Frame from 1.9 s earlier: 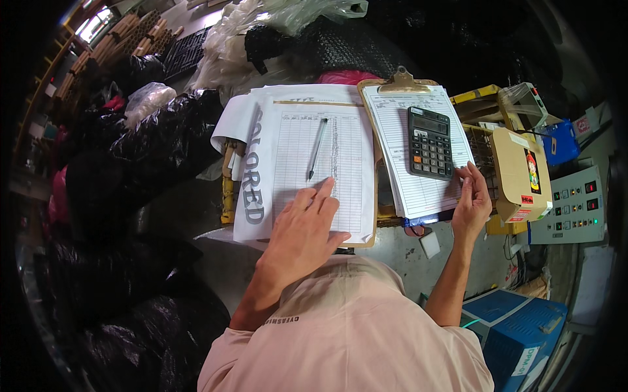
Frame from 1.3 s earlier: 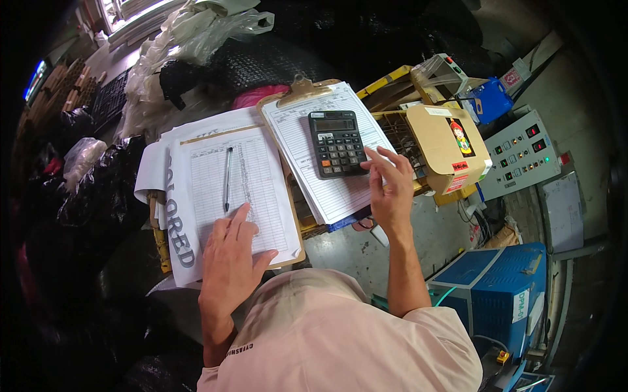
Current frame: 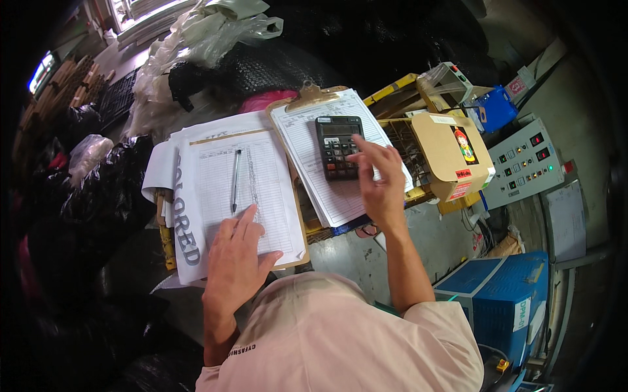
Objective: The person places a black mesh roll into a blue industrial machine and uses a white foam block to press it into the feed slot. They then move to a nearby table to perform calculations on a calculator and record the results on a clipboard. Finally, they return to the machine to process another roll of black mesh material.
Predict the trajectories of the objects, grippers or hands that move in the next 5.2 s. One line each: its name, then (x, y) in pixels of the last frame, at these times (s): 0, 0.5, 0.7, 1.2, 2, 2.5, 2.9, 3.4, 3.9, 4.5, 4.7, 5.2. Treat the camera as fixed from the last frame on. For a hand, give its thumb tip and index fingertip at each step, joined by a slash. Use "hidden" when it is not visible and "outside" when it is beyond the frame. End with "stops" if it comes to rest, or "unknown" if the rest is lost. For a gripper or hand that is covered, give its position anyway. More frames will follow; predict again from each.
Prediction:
right hand: (363, 161)/(357, 137) (394, 164)/(392, 150) (394, 164)/(393, 150) (381, 171)/(379, 151) (365, 172)/(356, 150) (360, 151)/(353, 131) (391, 166)/(390, 152) (393, 167)/(392, 154) (381, 169)/(377, 150) (360, 158)/(351, 134) (361, 168)/(352, 143) (369, 155)/(364, 129)

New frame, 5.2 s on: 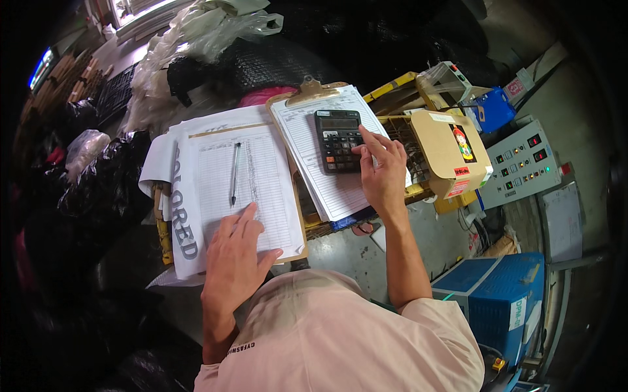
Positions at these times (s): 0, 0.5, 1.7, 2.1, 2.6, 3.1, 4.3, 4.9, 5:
right hand: (367, 151)/(363, 125) (390, 166)/(388, 150) (347, 148)/(338, 125) (359, 164)/(349, 141) (369, 141)/(366, 123) (390, 160)/(390, 147) (345, 144)/(338, 123) (358, 154)/(350, 132) (357, 151)/(350, 130)

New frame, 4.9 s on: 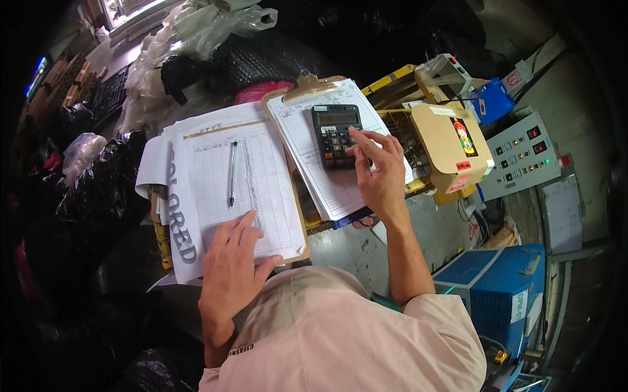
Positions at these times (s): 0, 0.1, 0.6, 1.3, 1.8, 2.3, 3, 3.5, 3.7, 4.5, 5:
left hand: (272, 260)/(255, 224) (273, 259)/(256, 233) (276, 258)/(260, 232) (279, 260)/(262, 236) (272, 259)/(257, 234) (273, 259)/(257, 238) stops
right hand: (360, 150)/(352, 127) (359, 146)/(352, 125) (394, 155)/(393, 141) (393, 154)/(392, 141) (376, 158)/(367, 135) (360, 151)/(348, 125) (366, 139)/(358, 116) (395, 152)/(392, 139) (395, 151)/(392, 139) (369, 148)/(362, 129) (362, 157)/(351, 133)

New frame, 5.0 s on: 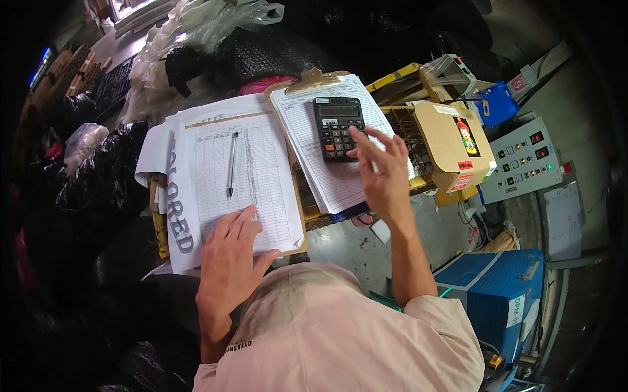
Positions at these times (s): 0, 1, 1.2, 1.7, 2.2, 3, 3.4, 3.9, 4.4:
right hand: (364, 151)/(354, 127) (392, 153)/(391, 138) (392, 152)/(390, 138) (382, 152)/(379, 132) (359, 140)/(349, 120) (370, 140)/(365, 116) (396, 150)/(395, 133) (390, 151)/(390, 137) (385, 149)/(384, 131)

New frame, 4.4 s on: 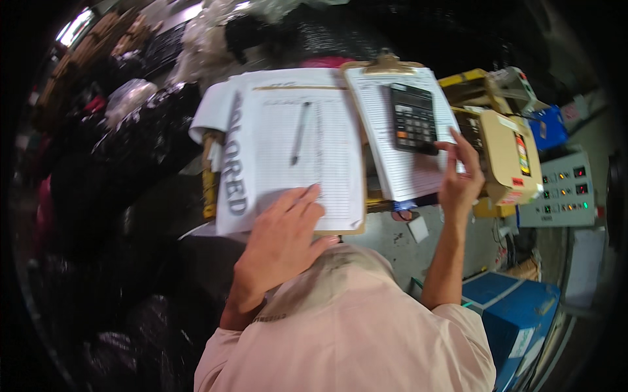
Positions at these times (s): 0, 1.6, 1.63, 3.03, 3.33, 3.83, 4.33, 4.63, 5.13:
right hand: (450, 148)/(451, 130) (433, 136)/(427, 109) (433, 135)/(427, 108) (449, 150)/(451, 131) (444, 138)/(442, 116) (428, 147)/(422, 121) (416, 136)/(411, 109) (452, 147)/(455, 130) (456, 151)/(457, 138)

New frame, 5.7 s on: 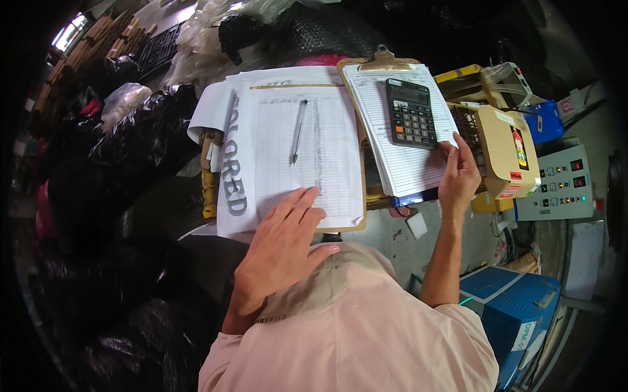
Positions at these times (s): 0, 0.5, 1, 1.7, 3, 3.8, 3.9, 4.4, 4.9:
right hand: (452, 147)/(454, 133) (438, 139)/(440, 114) (426, 126)/(424, 97) (436, 125)/(434, 101) (452, 147)/(452, 132) (417, 128)/(411, 107) (414, 129)/(407, 108) (433, 139)/(431, 117) (427, 137)/(422, 116)

